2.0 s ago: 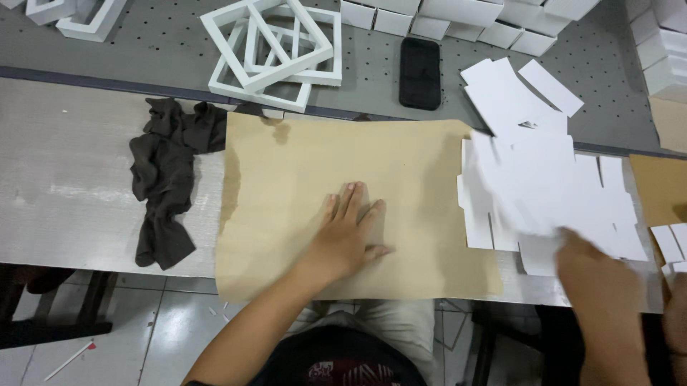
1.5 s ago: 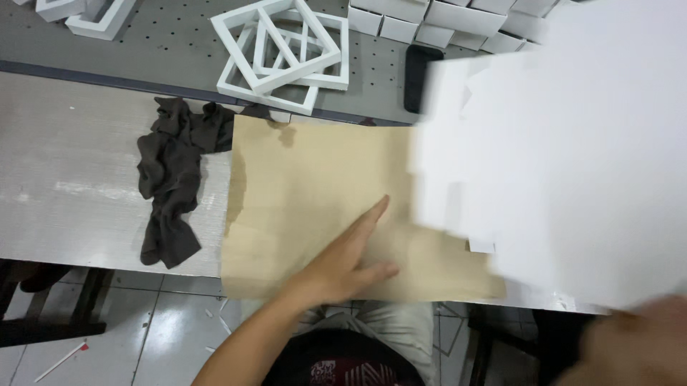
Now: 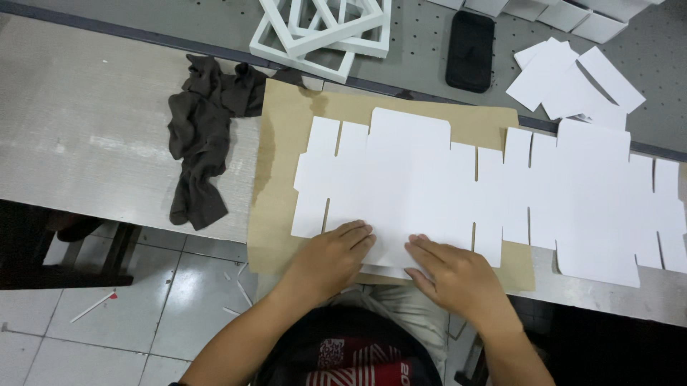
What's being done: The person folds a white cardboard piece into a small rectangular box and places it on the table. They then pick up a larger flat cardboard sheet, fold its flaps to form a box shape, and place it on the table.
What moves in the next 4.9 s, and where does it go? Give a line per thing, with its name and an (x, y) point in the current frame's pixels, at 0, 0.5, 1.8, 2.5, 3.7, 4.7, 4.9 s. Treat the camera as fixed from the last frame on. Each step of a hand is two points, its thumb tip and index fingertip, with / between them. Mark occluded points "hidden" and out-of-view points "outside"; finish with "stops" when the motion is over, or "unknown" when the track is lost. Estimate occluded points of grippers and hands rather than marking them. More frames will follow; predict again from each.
left hand: (356, 260)/(374, 237) (360, 237)/(378, 215) (368, 220)/(382, 213) (389, 216)/(400, 182) (400, 202)/(403, 179) (408, 208)/(409, 178) (411, 213)/(408, 180)
right hand: (409, 267)/(408, 246) (430, 250)/(418, 238) (430, 224)/(425, 214) (413, 213)/(419, 192) (410, 218)/(411, 188) stops

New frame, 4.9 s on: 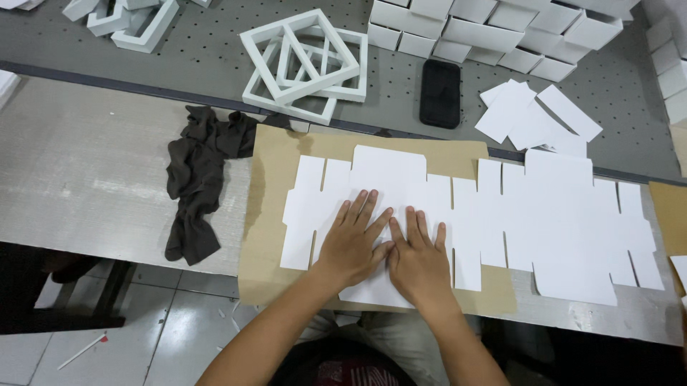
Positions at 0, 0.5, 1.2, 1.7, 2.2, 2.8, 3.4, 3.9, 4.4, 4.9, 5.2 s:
white die-cut cardboard box blank: (382, 220) (388, 211) (365, 205) (377, 220) (376, 210) (377, 212) (382, 205) (381, 203) (382, 202) (383, 195) (386, 226)
left hand: (393, 243)/(390, 211) (279, 212)/(280, 168) (348, 276)/(354, 269) (356, 294)/(369, 276) (367, 251)/(378, 233) (369, 267)/(373, 248) (374, 225)/(388, 205) (386, 234)/(396, 217) (386, 234)/(396, 216) (286, 196)/(290, 155) (325, 247)/(334, 235)
right hand: (394, 246)/(391, 221) (408, 230)/(400, 223) (452, 229)/(429, 231) (439, 246)/(460, 210) (395, 265)/(389, 264) (393, 264)/(388, 250) (395, 223)/(398, 204) (390, 228)/(399, 198) (391, 228)/(400, 197) (416, 230)/(409, 230) (497, 232)/(470, 245)

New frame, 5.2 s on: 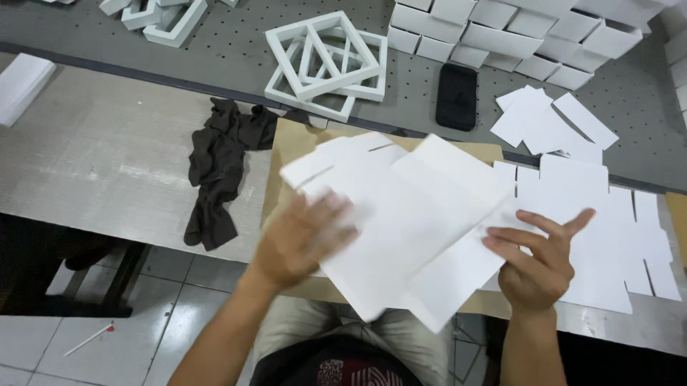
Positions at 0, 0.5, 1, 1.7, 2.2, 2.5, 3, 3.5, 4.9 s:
left hand: (341, 237)/(352, 225) (380, 275)/(390, 269) (373, 266)/(396, 246) (388, 271)/(383, 249) (379, 270)/(391, 253) (380, 268)/(384, 259) (382, 258)/(391, 250) (381, 230)/(394, 216) (373, 246)/(398, 207)
right hand: (513, 231)/(486, 242) (422, 301)/(406, 268) (419, 273)/(430, 259) (420, 273)/(421, 248) (428, 272)/(426, 253) (432, 279)/(426, 252) (443, 264)/(432, 251) (435, 237)/(429, 215) (416, 234)/(414, 214)

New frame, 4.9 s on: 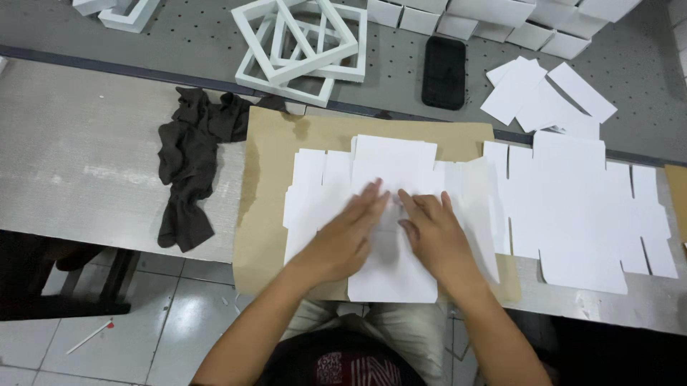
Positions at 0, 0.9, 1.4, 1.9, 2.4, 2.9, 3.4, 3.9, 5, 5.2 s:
white die-cut cardboard box blank: (393, 206) (397, 189) (397, 183) (396, 186) (399, 179) (395, 182) (394, 184) (396, 185) (381, 180) (382, 181)
left hand: (358, 237)/(383, 195) (368, 270)/(381, 264) (385, 253)/(387, 231) (375, 256)/(380, 243) (381, 214)/(401, 197) (392, 221)/(403, 206) (389, 227)/(413, 197) (401, 231)/(402, 234) (388, 242)/(391, 226) (390, 261)/(384, 206)
right hand: (404, 222)/(401, 201) (410, 258)/(402, 227) (412, 254)/(409, 236) (401, 260)/(399, 241) (410, 215)/(415, 200) (400, 218)/(409, 188) (420, 226)/(417, 204) (421, 239)/(415, 235) (401, 246)/(412, 231) (395, 249)/(393, 244)

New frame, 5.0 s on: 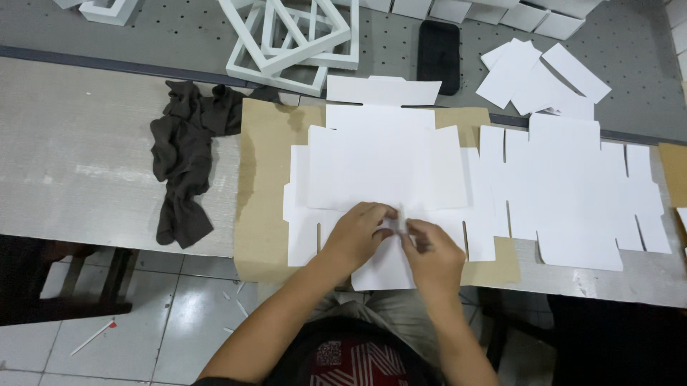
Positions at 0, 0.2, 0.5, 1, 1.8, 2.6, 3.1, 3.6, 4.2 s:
white die-cut cardboard box blank: (380, 169) (381, 171) (380, 171) (380, 170) (370, 191) (370, 208) (369, 208) (368, 208) (375, 211)
left hand: (390, 232)/(392, 216) (392, 250)/(384, 196) (373, 240)/(377, 225) (365, 239)/(368, 221) (394, 254)/(396, 239) (397, 242)/(416, 226) (400, 242)/(409, 222) (402, 242)/(414, 229) (288, 208)/(305, 178)
right hand: (403, 235)/(413, 219) (397, 238)/(394, 233) (401, 238)/(393, 234) (406, 247)/(393, 233) (451, 203)/(453, 205) (453, 264)/(429, 246) (430, 236)/(441, 221) (428, 237)/(428, 236) (431, 237)/(437, 223)

